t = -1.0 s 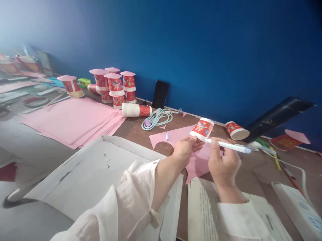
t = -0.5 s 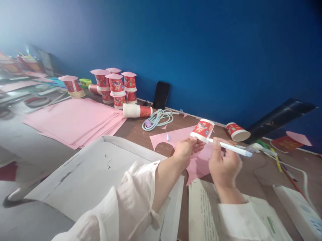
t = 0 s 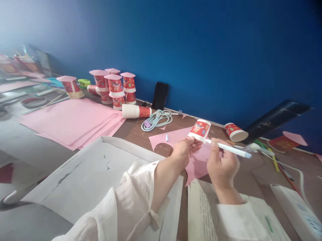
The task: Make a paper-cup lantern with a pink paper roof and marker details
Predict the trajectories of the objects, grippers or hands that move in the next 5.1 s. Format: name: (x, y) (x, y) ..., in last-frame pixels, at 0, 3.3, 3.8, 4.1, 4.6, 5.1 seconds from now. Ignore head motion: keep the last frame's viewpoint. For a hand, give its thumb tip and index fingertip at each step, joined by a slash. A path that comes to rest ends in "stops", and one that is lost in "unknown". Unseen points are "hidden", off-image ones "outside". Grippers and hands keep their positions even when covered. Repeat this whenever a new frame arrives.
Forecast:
red patterned paper cup: (200, 130) (206, 124) (209, 124) (208, 125) (225, 131) (229, 134)
white marker pen: (229, 148) (237, 167) (236, 167) (236, 167) (237, 166) (246, 163)
left hand: (194, 137)/(197, 137) (201, 133)/(197, 136) (208, 137)/(206, 136) (205, 139)/(206, 139) (210, 144)/(216, 140) (203, 144)/(214, 143)
right hand: (214, 143)/(213, 140) (236, 157)/(239, 169) (234, 157)/(238, 167) unknown

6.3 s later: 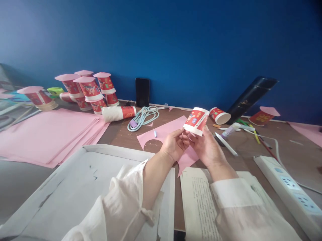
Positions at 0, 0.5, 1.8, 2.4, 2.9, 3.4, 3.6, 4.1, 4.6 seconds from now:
red patterned paper cup: (196, 121) (192, 119) (190, 116) (186, 116) (186, 116) stops
white marker pen: (226, 144) (226, 144) (224, 143) (223, 129) (213, 136) (205, 135) (204, 135) (204, 135) (209, 135)
left hand: (185, 129)/(185, 130) (180, 129)/(179, 129) (183, 126)/(187, 124) (183, 124)/(185, 124) (185, 124)/(187, 125) stops
right hand: (204, 125)/(193, 123) (201, 127)/(197, 130) (219, 142)/(222, 141) (231, 128)/(214, 120) (204, 135)/(202, 127) (198, 136)/(196, 128) (197, 136)/(195, 129) (198, 136)/(195, 129) (201, 134)/(199, 127)

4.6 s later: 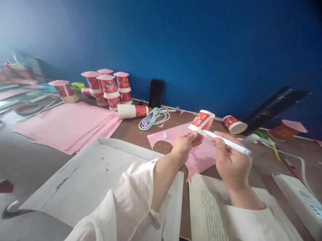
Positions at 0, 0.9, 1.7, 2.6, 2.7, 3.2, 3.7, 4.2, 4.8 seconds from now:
red patterned paper cup: (202, 123) (204, 125) (205, 125) (205, 125) (206, 126) stops
white marker pen: (226, 142) (225, 141) (229, 142) (235, 143) (232, 143) (228, 142) (232, 142) (230, 143) (229, 143)
right hand: (216, 140)/(214, 133) (215, 140)/(213, 134) (218, 140)/(216, 134) (224, 140)/(221, 135) (221, 140)/(219, 135) (218, 141)/(216, 135) stops

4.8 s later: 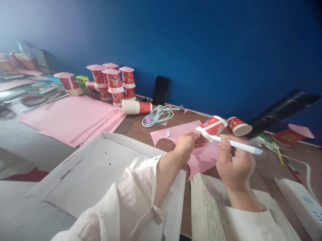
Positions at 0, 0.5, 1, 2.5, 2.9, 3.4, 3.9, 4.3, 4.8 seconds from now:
red patterned paper cup: (211, 128) (210, 127) (210, 128) (218, 126) (207, 122) stops
white marker pen: (235, 144) (238, 145) (233, 144) (233, 147) (244, 143) (230, 142) stops
left hand: (200, 132)/(204, 134) (198, 131)/(202, 133) (199, 131)/(202, 134) (210, 135)/(213, 136) (203, 130)/(205, 132) (205, 131)/(208, 133) (204, 132)/(208, 134) (204, 132)/(207, 134) (202, 131)/(206, 133)
right hand: (223, 141)/(221, 135) (225, 142)/(223, 136) (221, 141)/(220, 136) (218, 139)/(222, 137) (233, 139)/(231, 131) (222, 142)/(219, 132) stops

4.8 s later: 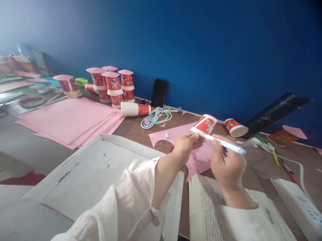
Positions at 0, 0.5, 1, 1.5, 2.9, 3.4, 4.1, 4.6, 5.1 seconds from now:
white marker pen: (224, 143) (223, 143) (225, 144) (230, 144) (226, 143) (236, 145) (230, 144) stops
right hand: (216, 142)/(214, 136) (215, 142)/(214, 135) (215, 142)/(213, 136) (220, 143)/(218, 135) (215, 143)/(213, 136) (224, 143)/(223, 136) (219, 143)/(218, 136) stops

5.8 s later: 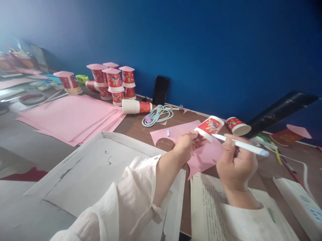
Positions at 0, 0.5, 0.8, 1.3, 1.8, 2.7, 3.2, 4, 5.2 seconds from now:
red patterned paper cup: (209, 128) (210, 128) (210, 128) (210, 129) (209, 127) (216, 121) (233, 129) (222, 142) (219, 139)
white marker pen: (240, 144) (236, 144) (236, 143) (233, 142) (243, 146) (252, 139) (257, 135) (239, 129) (245, 138)
left hand: (197, 131)/(200, 133) (198, 132)/(201, 133) (198, 132)/(201, 133) (198, 133)/(200, 133) (197, 130)/(199, 131) (208, 130)/(211, 129) (212, 139)/(220, 139) (207, 132)/(202, 138) (208, 146)/(213, 149)
right hand: (227, 142)/(225, 135) (223, 142)/(222, 135) (224, 141)/(222, 135) (221, 141)/(219, 135) (229, 142)/(234, 133) unknown

